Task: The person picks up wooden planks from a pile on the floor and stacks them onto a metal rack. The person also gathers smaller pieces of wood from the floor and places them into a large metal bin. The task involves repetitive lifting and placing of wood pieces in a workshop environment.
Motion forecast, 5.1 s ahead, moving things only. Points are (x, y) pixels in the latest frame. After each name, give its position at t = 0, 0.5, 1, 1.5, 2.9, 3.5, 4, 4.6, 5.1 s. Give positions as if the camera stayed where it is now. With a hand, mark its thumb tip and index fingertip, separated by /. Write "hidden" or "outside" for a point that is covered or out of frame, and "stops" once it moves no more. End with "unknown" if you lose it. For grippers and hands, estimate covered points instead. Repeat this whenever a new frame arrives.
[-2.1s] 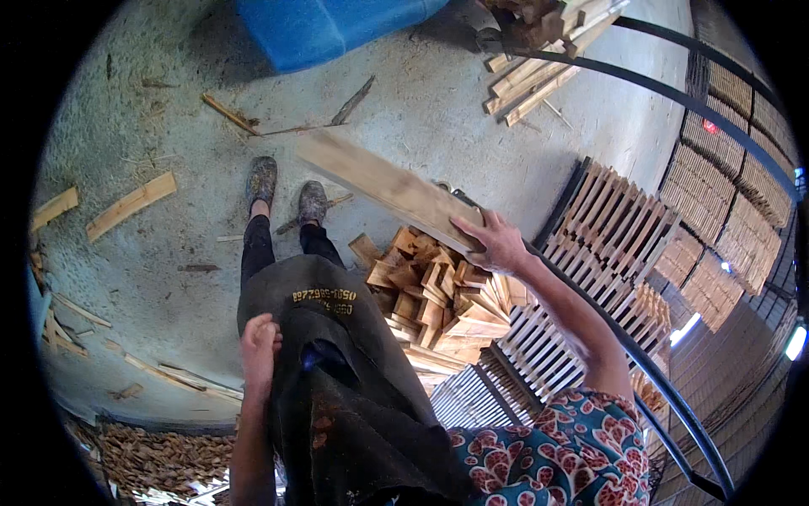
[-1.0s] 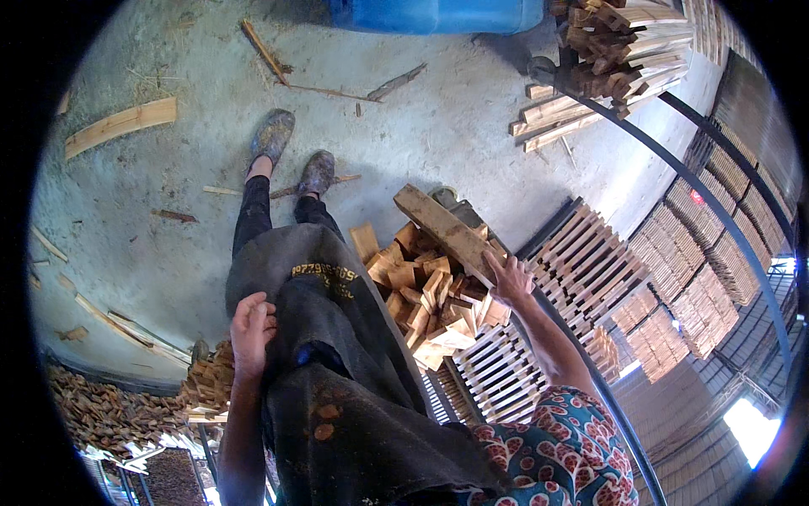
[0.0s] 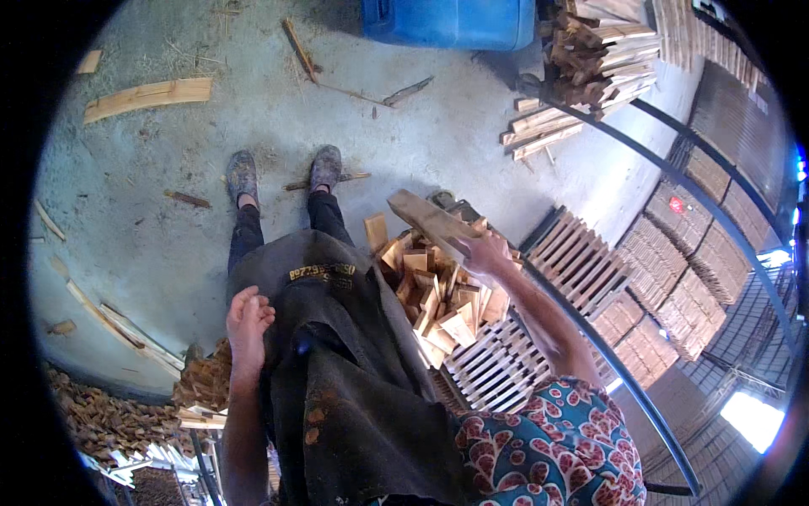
thick wooden block: (436, 225) (381, 49) (384, 211) (399, 234) (451, 229) (375, 279) (440, 309) (258, 396) (158, 360)
left hand: (255, 299)/(258, 291) (240, 302)/(244, 293) (261, 304)/(264, 295) (263, 314)/(265, 306) (234, 296)/(237, 289) (234, 323)/(236, 315) (264, 295)/(264, 285) (241, 285)/(239, 274) (240, 312)/(239, 303)
right hand: (458, 254)/(450, 229) (401, 145)/(424, 62) (435, 248)/(428, 206) (435, 276)/(426, 245) (471, 348)/(482, 261) (391, 291)/(383, 271) (426, 413)/(421, 340) (227, 423)/(244, 410) (155, 369)/(148, 350)

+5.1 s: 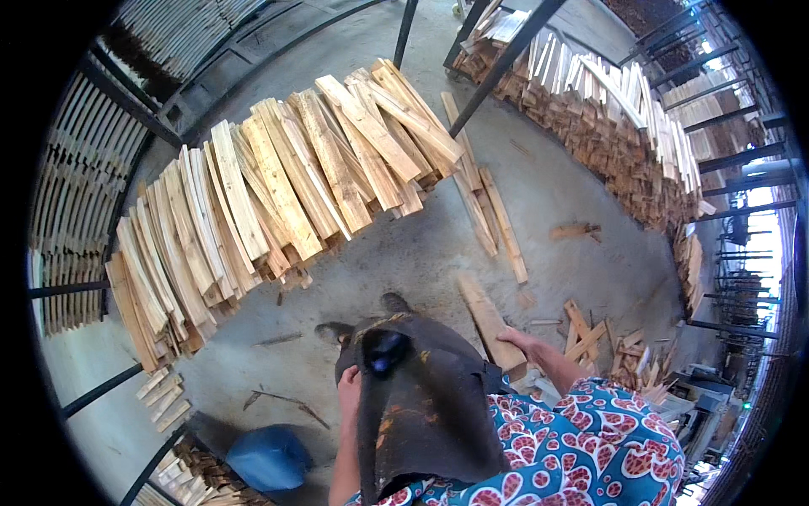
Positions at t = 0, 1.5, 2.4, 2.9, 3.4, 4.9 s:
thick wooden block: (489, 321) (307, 338) (336, 395) (342, 405) (373, 433) (350, 424)
long pale plank: hidden hidden (303, 274) (333, 304) (466, 381) hidden
left hand: (358, 375)/(358, 370) (263, 435)/(277, 435) (298, 276)/(292, 287) (332, 314)/(329, 321) (394, 437)/(396, 436) (273, 274)/(282, 279)
right hand: (496, 335)/(492, 331) (317, 343)/(309, 334) (332, 420)/(333, 417) (337, 430)/(340, 425) (358, 457)/(360, 450) (347, 444)/(354, 444)

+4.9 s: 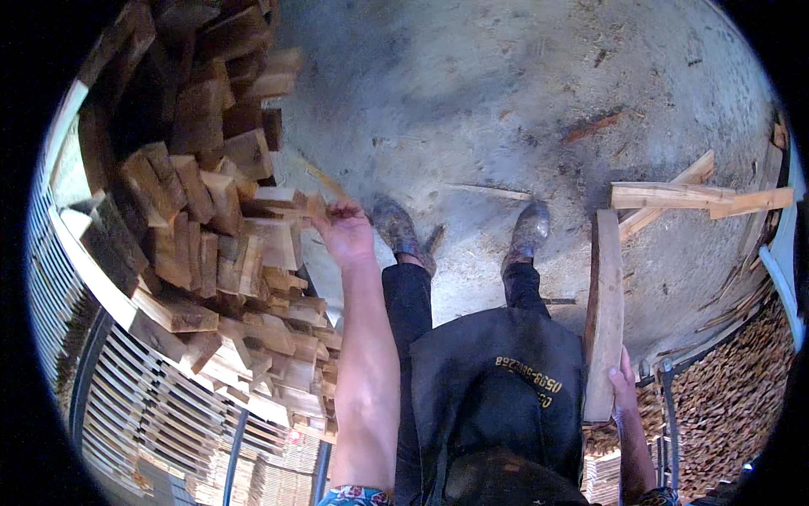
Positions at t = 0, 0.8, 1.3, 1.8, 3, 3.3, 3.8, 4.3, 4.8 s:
thick wooden block: (604, 316) (569, 288) (551, 325) (344, 319) (743, 62) hidden hidden hidden hidden
left hand: (304, 216)/(321, 206) (487, 501)/(504, 483) (462, 479)/(478, 459) (445, 487)/(460, 465) (460, 503)/(478, 468) outside/(658, 485) unknown
right hand: (612, 372)/(620, 344) (549, 323)/(540, 290) (556, 353)/(549, 319) (355, 347)/(368, 309) unknown

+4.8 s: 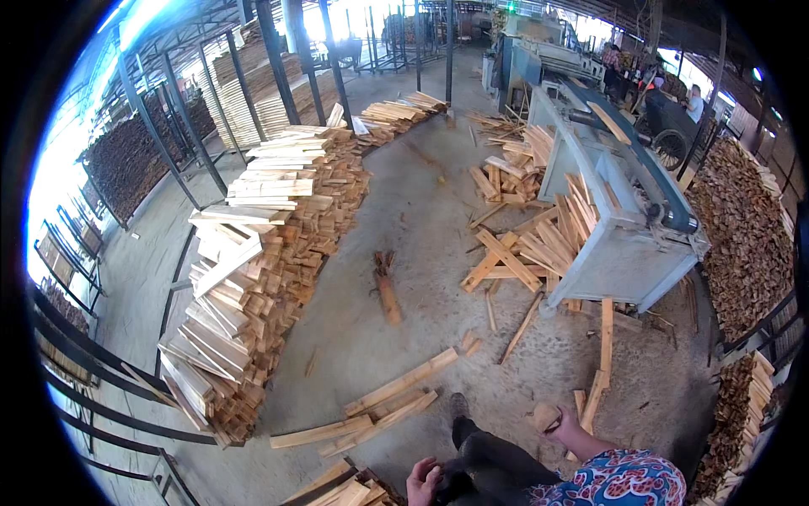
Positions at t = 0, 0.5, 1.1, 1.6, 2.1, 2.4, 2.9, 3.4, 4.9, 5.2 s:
thick wooden block: (546, 415) (543, 351) (356, 225) (405, 226) (335, 186) (397, 183) (434, 186) (410, 198) (395, 246) (421, 261)
left hand: (439, 468)/(436, 458) (465, 385)/(467, 378) (368, 299)/(372, 298) (343, 261)/(348, 264) (357, 219)/(360, 222) (364, 212)/(369, 216) (368, 219)/(370, 225) (370, 218)/(373, 222) (356, 239)/(359, 242) (340, 270)/(344, 273)
right hand: (560, 404)/(546, 404) (559, 338)/(542, 337) (365, 211)/(358, 219) (418, 214)/(407, 218) (340, 177)/(343, 192) (407, 176)/(400, 181) (433, 181)/(430, 191) (416, 191)/(415, 201) (403, 241)/(398, 245) (421, 256)/(410, 260)

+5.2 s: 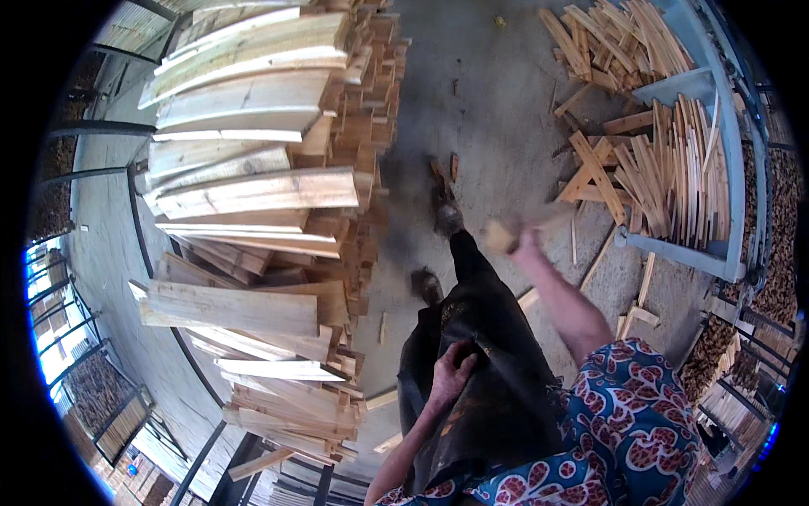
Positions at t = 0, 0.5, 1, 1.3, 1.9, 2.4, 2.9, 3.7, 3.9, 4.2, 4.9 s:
thick wooden block: (525, 228) (456, 262) (373, 288) (454, 299) (377, 350) (500, 366) (527, 392) (556, 399) (612, 379) (671, 338) hidden
left hand: (472, 356)/(469, 343) (465, 379)/(464, 368) (478, 399)/(475, 389) (474, 412)/(471, 402) (424, 439)/(423, 429) (438, 428)/(439, 418) (545, 404)/(548, 393) (634, 301)/(629, 298) (654, 305)/(650, 302) (640, 305)/(633, 301) (638, 342)/(640, 329)
right hand: (524, 218)/(503, 218) (471, 258)/(460, 260) (374, 286)/(379, 280) (471, 294)/(461, 296) (379, 350)/(375, 351) (501, 371)/(498, 363) (530, 393)/(516, 391) (558, 402)/(552, 401) (616, 382)/(608, 378) (668, 346)/(665, 345) (651, 332)/(651, 327)

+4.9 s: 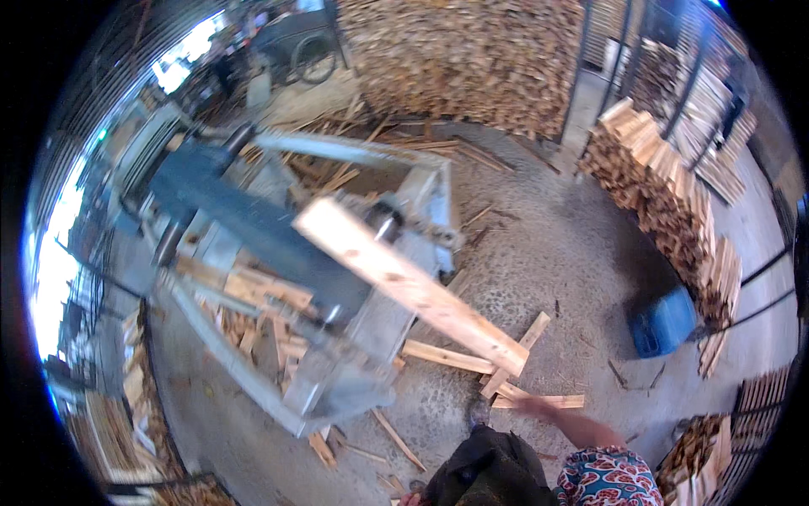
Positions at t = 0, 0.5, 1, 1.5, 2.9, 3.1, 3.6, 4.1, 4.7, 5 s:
flat tan plank: hidden hidden hidden (124, 353) (284, 326) (292, 301) (299, 291) (302, 295) (298, 293) (282, 310)
bundle of wooden planks: (263, 286) (263, 286) (263, 286) (263, 286) (263, 286) (263, 286) (287, 288) (302, 292) (298, 311) (289, 324)
left hand: (432, 501)/(421, 489) outside outside (118, 449)/(112, 438) (271, 320)/(282, 322) (279, 293)/(288, 296) (284, 285)/(291, 291) (284, 292)/(290, 297) (268, 294)/(283, 291) (252, 305)/(273, 301)
right hand: (509, 402)/(507, 395) (536, 486)/(536, 484) (351, 482)/(354, 474) (296, 429)/(300, 418) (344, 341)/(357, 336) (397, 326)/(415, 327) (409, 329)/(417, 325) (411, 324)/(417, 318) (384, 365)/(388, 358) (355, 409)/(354, 395)

